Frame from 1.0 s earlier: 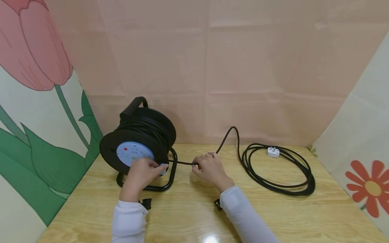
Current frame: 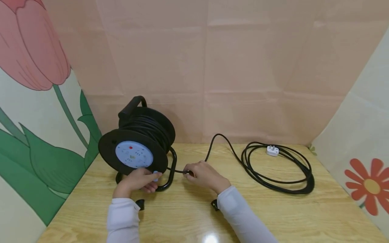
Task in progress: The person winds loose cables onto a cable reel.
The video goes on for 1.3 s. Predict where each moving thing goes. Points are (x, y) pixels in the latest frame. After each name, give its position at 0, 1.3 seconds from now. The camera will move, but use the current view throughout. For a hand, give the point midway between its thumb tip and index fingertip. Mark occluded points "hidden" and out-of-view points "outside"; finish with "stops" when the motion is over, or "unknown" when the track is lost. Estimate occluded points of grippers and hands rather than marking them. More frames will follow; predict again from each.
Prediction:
black cable with white plug: (251, 162) (263, 160)
right hand: (194, 175) (237, 150)

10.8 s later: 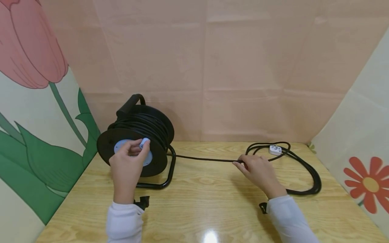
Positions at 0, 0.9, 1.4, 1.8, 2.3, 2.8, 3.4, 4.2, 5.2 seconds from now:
left hand: (156, 141) (168, 153) (171, 162) (172, 167) (171, 172) (169, 176) (165, 178) (154, 181) (140, 178)
right hand: (247, 165) (241, 166) (233, 164) (229, 161) (226, 155) (223, 153) (220, 157) stops

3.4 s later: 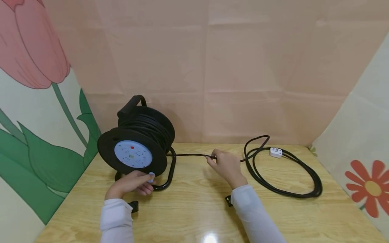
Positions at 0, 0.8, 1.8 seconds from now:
left hand: (165, 179) (154, 182) (140, 178)

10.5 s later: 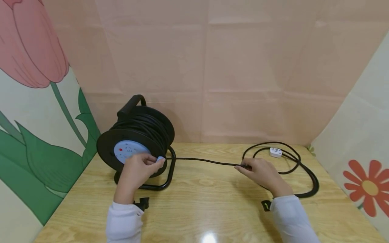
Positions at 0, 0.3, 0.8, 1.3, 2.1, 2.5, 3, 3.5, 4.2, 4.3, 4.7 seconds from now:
left hand: (171, 162) (171, 166) (170, 173) (168, 177) (163, 181) (159, 182) (155, 182) (150, 181) (141, 180) (140, 179) (133, 177)
right hand: (248, 170) (244, 171) (243, 173) (244, 172) (248, 174) (247, 173) (247, 171) (246, 171) (244, 169) (243, 169) (239, 169)

